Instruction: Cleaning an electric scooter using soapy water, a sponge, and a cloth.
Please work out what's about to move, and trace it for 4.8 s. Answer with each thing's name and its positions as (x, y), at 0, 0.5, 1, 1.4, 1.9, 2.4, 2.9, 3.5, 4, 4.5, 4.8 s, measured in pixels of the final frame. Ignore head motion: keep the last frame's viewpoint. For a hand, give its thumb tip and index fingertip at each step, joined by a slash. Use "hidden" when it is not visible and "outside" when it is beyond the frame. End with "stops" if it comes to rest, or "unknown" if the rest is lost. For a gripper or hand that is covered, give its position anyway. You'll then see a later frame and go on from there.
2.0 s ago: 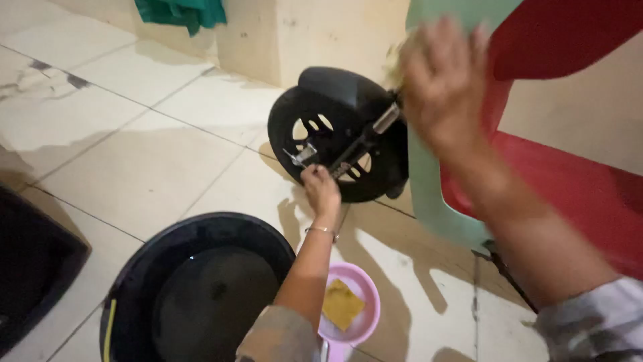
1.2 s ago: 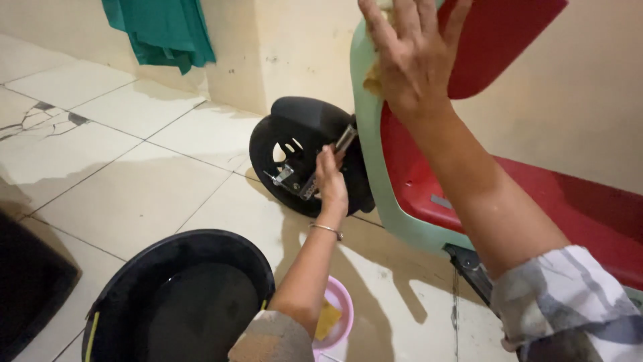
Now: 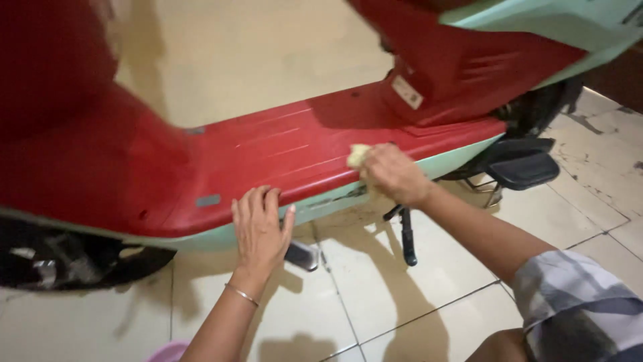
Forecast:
pale yellow cloth: (360, 159) (396, 171) (380, 187) (474, 177) (434, 207) (468, 190) (477, 170) (368, 211) (295, 254) (314, 243) (366, 242)
left hand: (293, 209)/(279, 191) (367, 161)/(355, 156) (367, 153)/(362, 150) (363, 155)/(358, 153) (363, 168)/(358, 155) (369, 168)/(365, 155) (354, 165)/(344, 148) (344, 170)/(334, 154) (276, 217)/(258, 203) (285, 224)/(257, 207) (284, 225)/(255, 206)
right hand: (367, 186)/(357, 169) (408, 178)/(400, 167) (371, 205)/(364, 188) (470, 186)/(488, 168) (423, 218)/(432, 201) (444, 183)/(461, 170) (469, 170)/(496, 168) (370, 226)/(374, 198) (295, 251)/(290, 252) (322, 255)/(338, 238) (363, 242)/(381, 237)

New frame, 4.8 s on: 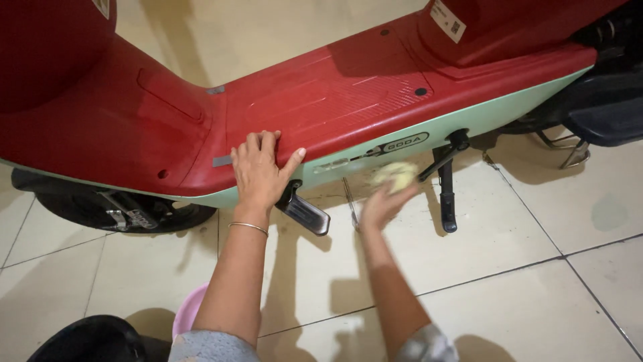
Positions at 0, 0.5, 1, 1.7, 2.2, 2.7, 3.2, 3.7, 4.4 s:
pale yellow cloth: (395, 177) (285, 208) (275, 198) (282, 171) (290, 144) (413, 106) (341, 109) (402, 89) (555, 78)
left hand: (302, 152)/(276, 133) (259, 134)/(267, 130) (223, 160)/(228, 149) (183, 166)/(182, 135) (177, 151)/(169, 126) (238, 131)/(232, 111) (298, 121)/(291, 104) (358, 137)/(314, 102) (397, 130)/(384, 86)
right hand: (390, 177)/(412, 173) (293, 204)/(304, 195) (272, 196)/(294, 189) (191, 204)/(193, 183) (293, 154)/(304, 137) (408, 106)/(423, 85) (348, 126)/(336, 102) (402, 107)/(395, 87) (541, 91)/(566, 66)

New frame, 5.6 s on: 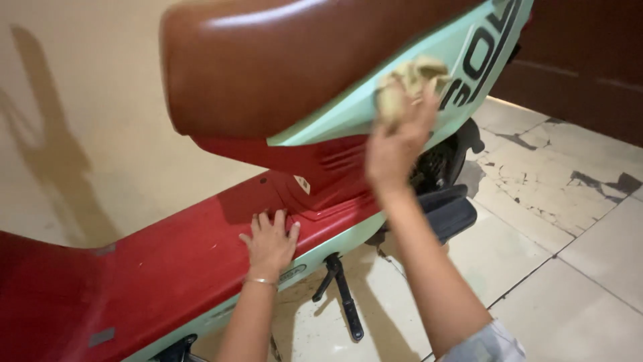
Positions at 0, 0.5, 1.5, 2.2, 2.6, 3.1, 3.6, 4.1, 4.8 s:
pale yellow cloth: (410, 87) (482, 60) (373, 97) (459, 124) (468, 136) (529, 45) (536, 19) (537, 29) (496, 75)
left hand: (300, 222)/(284, 207) (311, 220)/(280, 205) (311, 218)/(280, 204) (335, 200)/(288, 197) (338, 206)/(295, 211) (341, 213)/(297, 213) (335, 225)/(292, 225) (338, 220)/(299, 219) (337, 205)/(291, 206)
right hand: (383, 100)/(399, 74) (486, 62)/(490, 41) (379, 119)/(371, 102) (445, 137)/(468, 107) (453, 142)/(478, 130) (532, 49)/(541, 25) (540, 17)/(550, 7) (537, 38)/(540, 23) (485, 81)/(493, 83)

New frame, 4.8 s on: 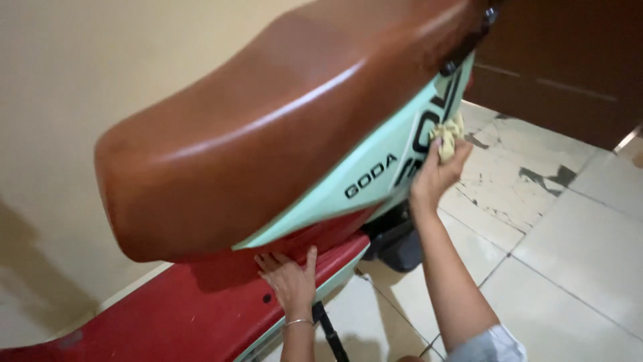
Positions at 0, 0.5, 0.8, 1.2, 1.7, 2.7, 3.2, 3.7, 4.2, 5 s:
pale yellow cloth: (448, 136) (437, 176) (432, 188) (433, 198) (440, 165) (388, 196) (241, 296) outside hidden hidden
left hand: (314, 251)/(270, 255) (323, 257)/(277, 255) (324, 256)/(279, 253) (330, 252)/(284, 249) (313, 237)/(262, 235) (286, 250)/(244, 248) (251, 312)/(233, 295) outside outside outside
right hand: (439, 141)/(446, 142) (428, 180)/(439, 180) (423, 190)/(433, 189) (424, 204)/(436, 193) (432, 180)/(451, 165) (371, 228)/(383, 193) (251, 305)/(242, 297) outside outside outside

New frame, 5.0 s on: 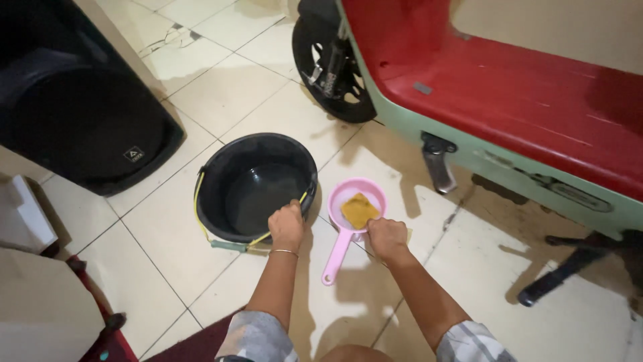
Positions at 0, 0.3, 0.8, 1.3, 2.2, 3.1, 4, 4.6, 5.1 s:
pale yellow cloth: hidden hidden hidden (461, 306) (496, 296) hidden (528, 332) outside outside
black bucket with yellow handle: (256, 191) (273, 200) (305, 231) (331, 244) (335, 252) (367, 288) outside outside outside
pink water dipper: (357, 207) (386, 221) (418, 247) (436, 260) (448, 267) (483, 292) (499, 318) outside outside
dark yellow sponge: (359, 211) (386, 224) (419, 249) (434, 260) (446, 268) (478, 292) (485, 308) (531, 360) outside
left hand: (298, 216)/(296, 211) (313, 229)/(312, 226) (344, 269)/(342, 260) (367, 288)/(366, 277) (396, 278)/(387, 268) (397, 300)/(391, 300) outside outside outside
right hand: (371, 230)/(372, 231) (402, 250)/(401, 248) (441, 272)/(437, 270) (446, 300)/(444, 279) (457, 298)/(454, 299) (483, 321)/(477, 315) (484, 340)/(474, 326) outside outside

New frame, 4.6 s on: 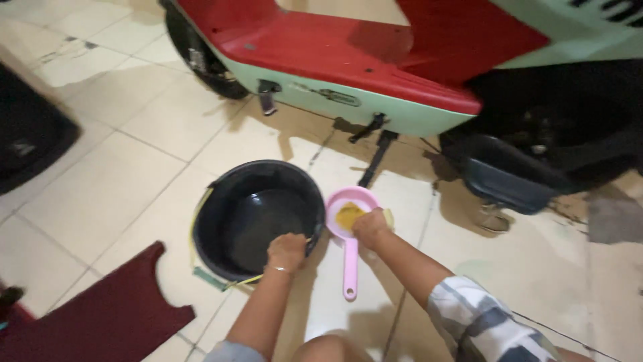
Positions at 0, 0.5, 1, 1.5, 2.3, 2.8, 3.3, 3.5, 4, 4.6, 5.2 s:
pale yellow cloth: (387, 218) (417, 222) (394, 224) (408, 219) (369, 209) (316, 247) (326, 245) (313, 257) (316, 253) stops
black bucket with yellow handle: (259, 222) (308, 247) (325, 251) (332, 245) stops
pink water dipper: (352, 213) (388, 225) (380, 224) (386, 222) (414, 233) stops
dark yellow sponge: (349, 215) (376, 224) (370, 219) (374, 222) (406, 230) (399, 236) (388, 226) (385, 223) (392, 217) (392, 213) (386, 219)
left hand: (298, 253)/(299, 249) (330, 278)/(325, 264) (338, 285)/(328, 276) (351, 279)/(342, 270) (330, 214)/(333, 222) (310, 240)/(296, 235) (331, 246)/(318, 232) (344, 236)/(335, 223) (367, 228)/(361, 220) (369, 231)/(367, 221) (370, 230)/(360, 214)
right hand: (362, 232)/(364, 233) (390, 249)/(388, 237) (365, 236)/(362, 228) (389, 246)/(379, 235) (346, 193)/(350, 190) (392, 233)/(391, 228) (386, 242)/(373, 224) (374, 233)/(385, 228) (383, 223)/(388, 218) (374, 212)/(377, 209) (371, 223)/(380, 228)

